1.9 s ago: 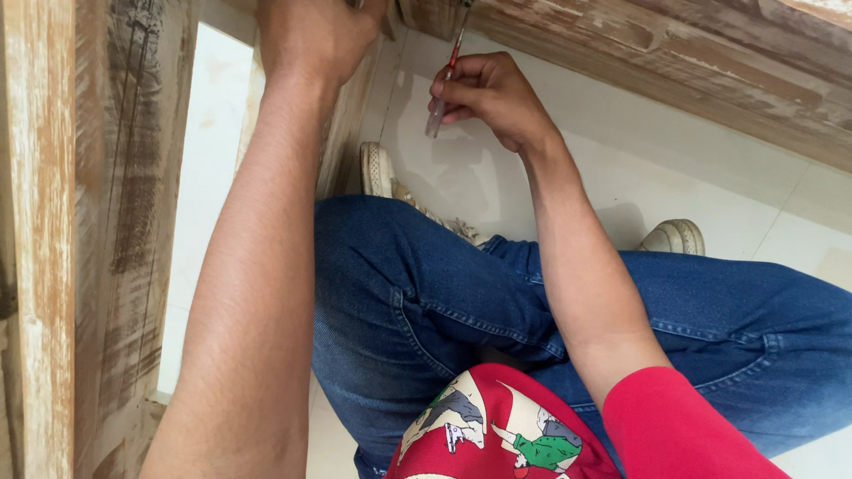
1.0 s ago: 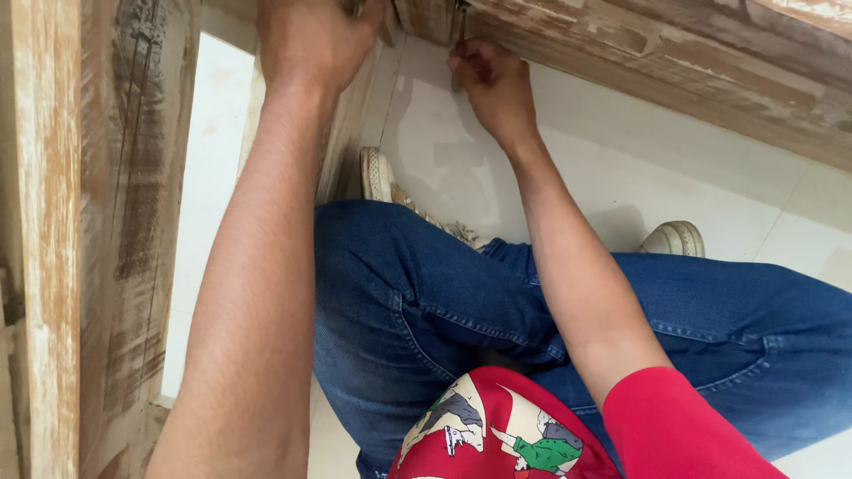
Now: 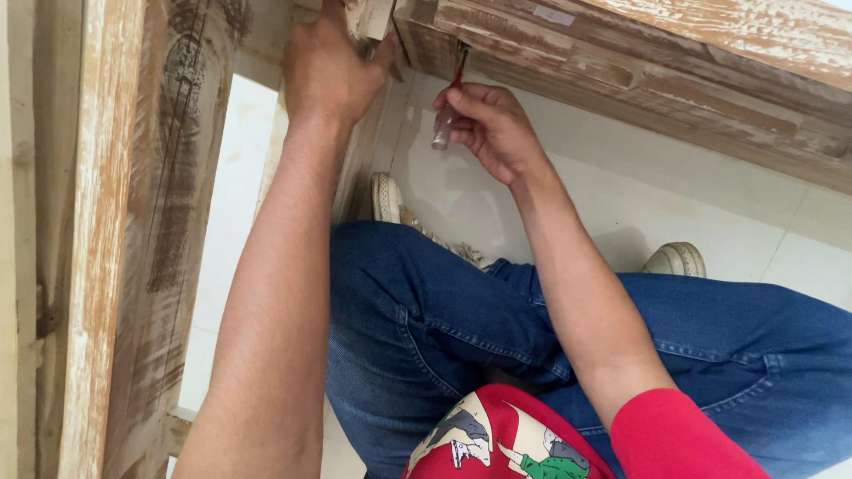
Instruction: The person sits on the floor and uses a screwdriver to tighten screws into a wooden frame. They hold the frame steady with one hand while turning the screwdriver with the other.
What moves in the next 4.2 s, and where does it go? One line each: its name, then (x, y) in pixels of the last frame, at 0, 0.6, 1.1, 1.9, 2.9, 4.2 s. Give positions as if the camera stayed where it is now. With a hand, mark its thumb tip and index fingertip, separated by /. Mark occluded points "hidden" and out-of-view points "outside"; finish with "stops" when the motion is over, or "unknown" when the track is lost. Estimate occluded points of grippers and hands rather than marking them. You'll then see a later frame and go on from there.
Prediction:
screwdriver with clear and red handle: (451, 98) (451, 107) (449, 111) (465, 87) (457, 94) (458, 115)
right hand: (448, 96)/(436, 106) (441, 124)/(441, 124) (439, 115)/(435, 122) (467, 107)/(456, 105) (453, 93)/(442, 102) (444, 116)/(443, 125)

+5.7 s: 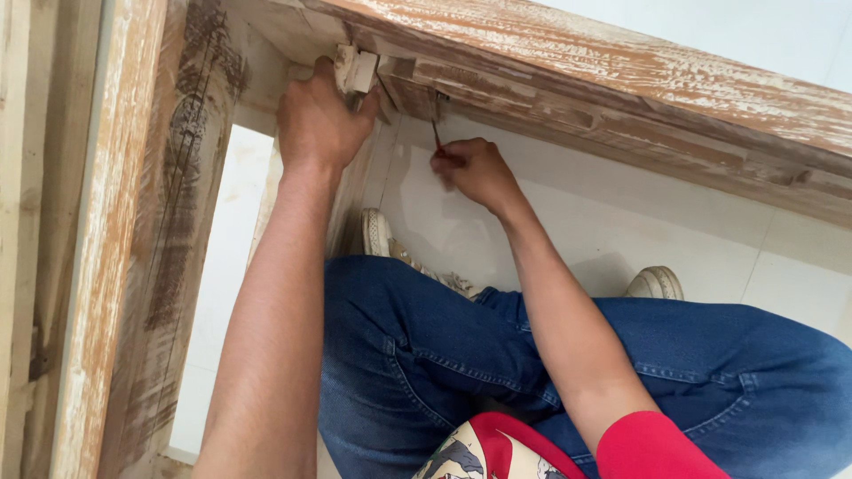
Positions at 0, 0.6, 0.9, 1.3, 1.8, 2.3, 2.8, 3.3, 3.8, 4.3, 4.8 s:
right hand: (430, 158)/(429, 166) (425, 145)/(416, 161) (425, 140)/(414, 154) (430, 144)/(422, 153) (428, 155)/(429, 167) (432, 144)/(426, 160) (436, 132)/(423, 148) (448, 120)/(431, 137) (443, 121)/(426, 137) (435, 143)/(432, 151) (424, 154)/(421, 166)

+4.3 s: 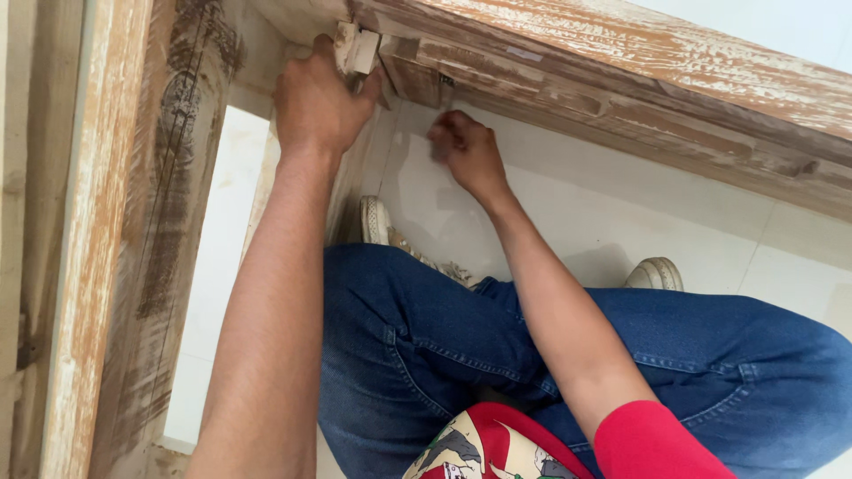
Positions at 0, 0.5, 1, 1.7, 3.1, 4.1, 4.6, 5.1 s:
right hand: (437, 128)/(433, 136) (425, 140)/(422, 152) (432, 128)/(420, 144) (430, 130)/(425, 137) (444, 117)/(430, 130) (429, 134)/(419, 143) (433, 126)/(422, 141) (444, 108)/(429, 126)

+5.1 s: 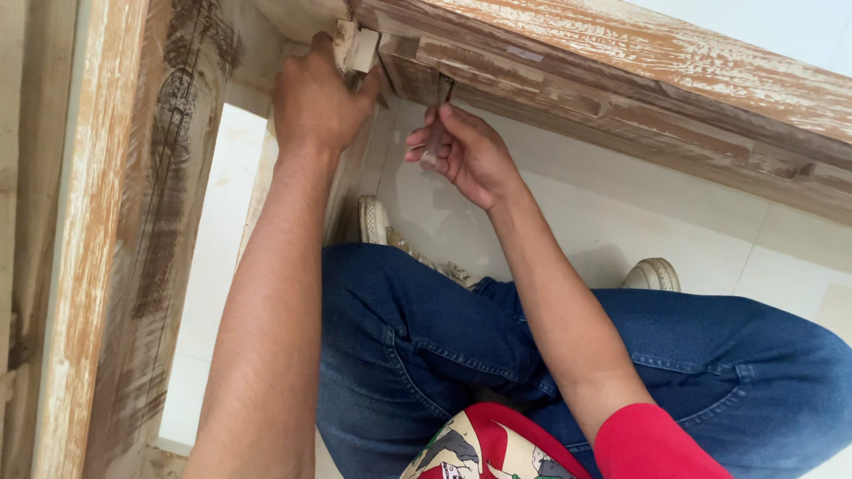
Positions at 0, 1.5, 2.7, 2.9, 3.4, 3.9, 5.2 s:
screwdriver with clear and red handle: (438, 128) (435, 123) (429, 133) (443, 125) (455, 117) (437, 137) (442, 134)
right hand: (444, 106)/(429, 124) (441, 109)/(426, 113) (431, 127)/(422, 130) (447, 113)/(432, 116) (456, 118)/(445, 116) (438, 128)/(429, 134) (445, 125)/(438, 126)

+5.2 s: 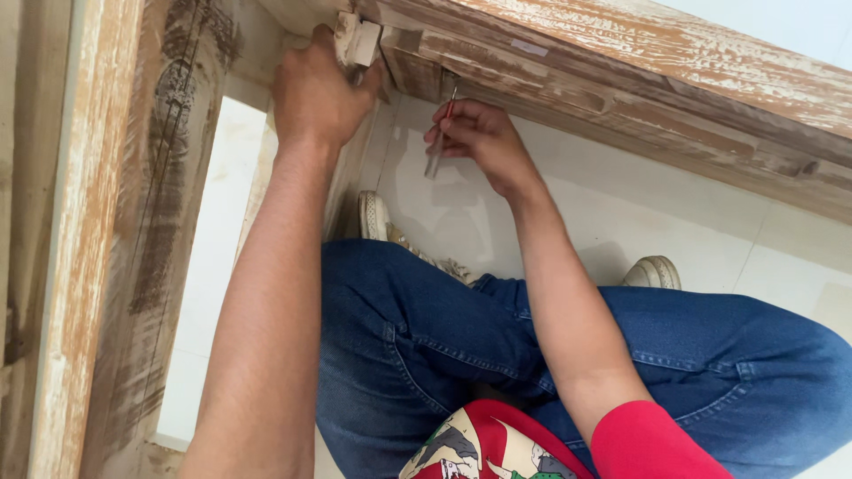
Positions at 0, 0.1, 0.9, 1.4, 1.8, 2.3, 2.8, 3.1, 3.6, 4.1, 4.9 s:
screwdriver with clear and red handle: (443, 129) (452, 117) (437, 126) (460, 111) (440, 134) (436, 132) (447, 120) (443, 129) (443, 134) (444, 129) (448, 136)
right hand: (446, 121)/(439, 121) (450, 119)/(443, 115) (444, 113)/(434, 118) (456, 111)/(451, 103) (437, 130)/(432, 131) (437, 121)/(431, 127) (448, 115)/(443, 108) (439, 129)/(437, 127) (441, 130)/(435, 132) (445, 110)/(439, 125) (445, 122)/(442, 126)

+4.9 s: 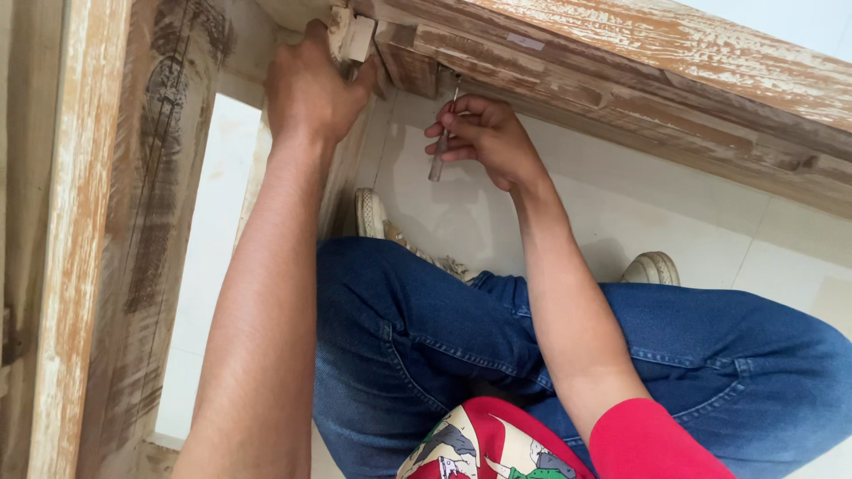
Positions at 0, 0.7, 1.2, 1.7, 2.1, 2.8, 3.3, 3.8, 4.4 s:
screwdriver with clear and red handle: (446, 132) (446, 126) (456, 112) (443, 134) (440, 120) (440, 128) stops
right hand: (443, 118)/(440, 122) (449, 99)/(441, 117) (450, 113)/(452, 104) (436, 125)/(438, 128) (448, 99)/(439, 109) (435, 125)/(437, 122) (437, 113)/(436, 117) (448, 103)/(443, 107) (442, 112)/(439, 118)

